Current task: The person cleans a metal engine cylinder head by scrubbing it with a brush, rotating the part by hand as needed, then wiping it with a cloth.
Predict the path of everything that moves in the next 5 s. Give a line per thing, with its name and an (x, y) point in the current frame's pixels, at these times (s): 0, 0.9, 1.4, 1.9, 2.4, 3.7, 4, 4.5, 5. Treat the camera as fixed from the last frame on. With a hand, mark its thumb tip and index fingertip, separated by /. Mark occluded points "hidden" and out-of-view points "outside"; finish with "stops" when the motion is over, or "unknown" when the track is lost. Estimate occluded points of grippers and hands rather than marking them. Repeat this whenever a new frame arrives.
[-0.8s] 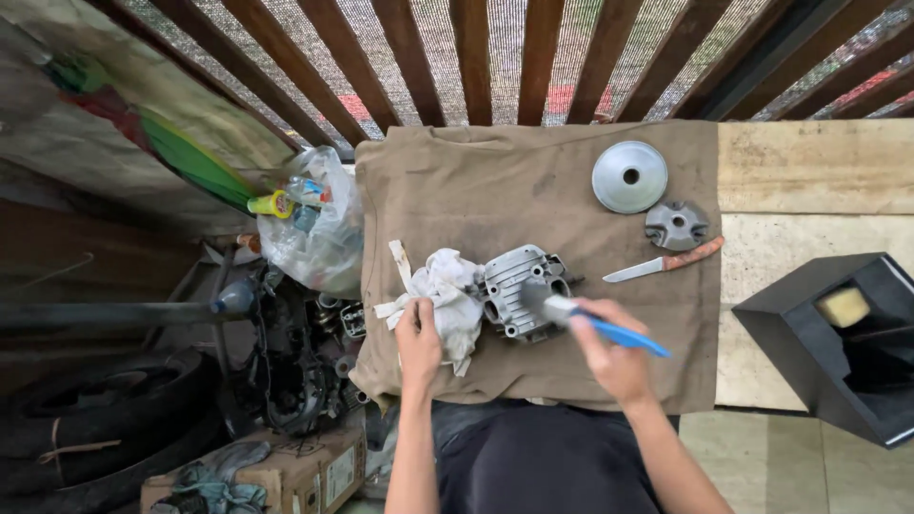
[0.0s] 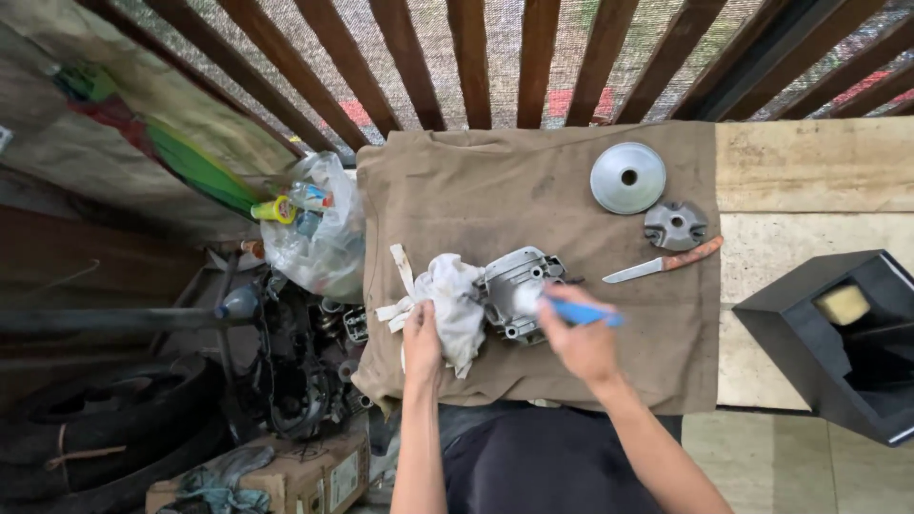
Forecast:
blue-handled paintbrush: (560, 306) (552, 297) (557, 304) (585, 313) (601, 358) (591, 336) (578, 342) (575, 328) (600, 324)
white cloth rag: (448, 307) (438, 320) (433, 319) (439, 316) (439, 307) (439, 310) (450, 300) (444, 290) (480, 307)
left hand: (431, 302)/(439, 298) (394, 308)/(426, 302) (382, 317)/(414, 309) (392, 309)/(416, 300) (414, 306)/(428, 307) (344, 325)/(387, 294) (287, 340)/(377, 284) (525, 357)/(468, 275) (494, 339)/(485, 308)
right hand: (541, 304)/(544, 288) (540, 298)/(542, 279) (540, 309)/(544, 292) (581, 311)/(588, 293) (598, 354)/(603, 339) (581, 338)/(585, 320) (582, 341)/(586, 327) (573, 325)/(579, 305) (599, 328)/(603, 311)

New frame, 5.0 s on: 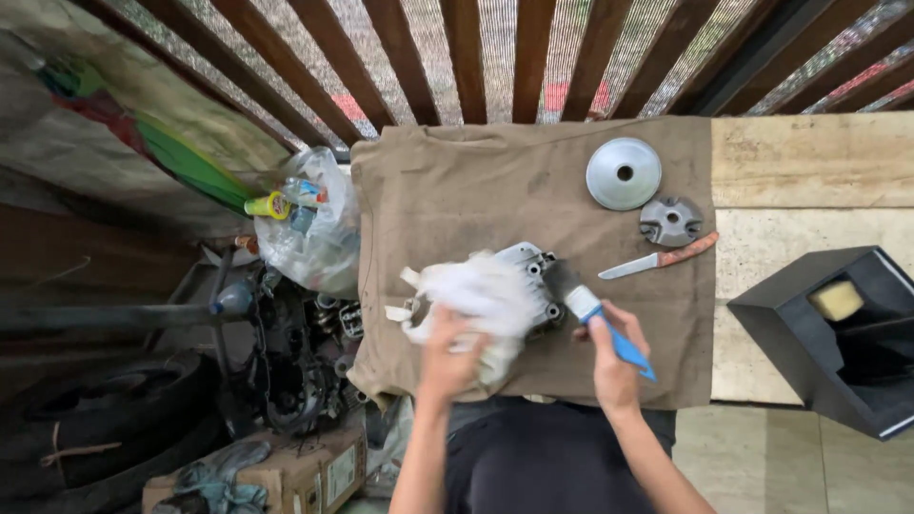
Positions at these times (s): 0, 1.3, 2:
blue-handled paintbrush: (600, 320) (622, 339) (674, 351)
white cloth rag: (478, 303) (513, 281) (528, 267)
left hand: (492, 335)/(484, 304) (569, 310)/(567, 267) (568, 314)/(577, 264)
right hand: (599, 325)/(603, 307) (615, 333)/(620, 317) (669, 347)/(678, 332)

